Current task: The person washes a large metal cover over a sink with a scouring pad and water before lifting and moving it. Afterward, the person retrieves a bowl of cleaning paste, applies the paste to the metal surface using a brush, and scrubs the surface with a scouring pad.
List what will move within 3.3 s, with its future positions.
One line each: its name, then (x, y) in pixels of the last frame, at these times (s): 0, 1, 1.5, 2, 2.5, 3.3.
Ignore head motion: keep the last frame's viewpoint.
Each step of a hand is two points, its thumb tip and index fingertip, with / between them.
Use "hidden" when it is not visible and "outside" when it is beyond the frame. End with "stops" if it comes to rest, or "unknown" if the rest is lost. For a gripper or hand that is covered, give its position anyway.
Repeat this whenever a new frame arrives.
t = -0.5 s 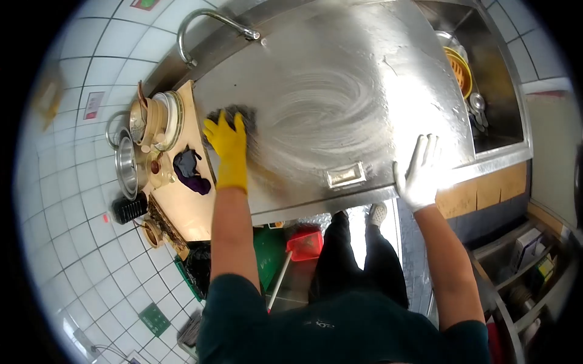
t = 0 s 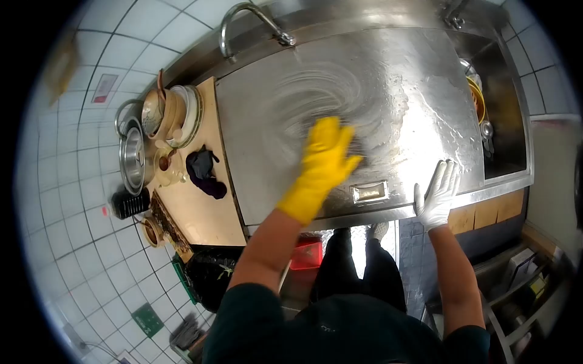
grey steel wool scouring pad: (333, 144) (247, 132) (255, 197) (345, 120) (274, 197) (347, 160)
left hand: (351, 151)/(343, 122) (261, 128)/(241, 114) (269, 197)/(248, 179) (362, 129)/(338, 106) (295, 190)/(272, 181) (361, 164)/(338, 143)

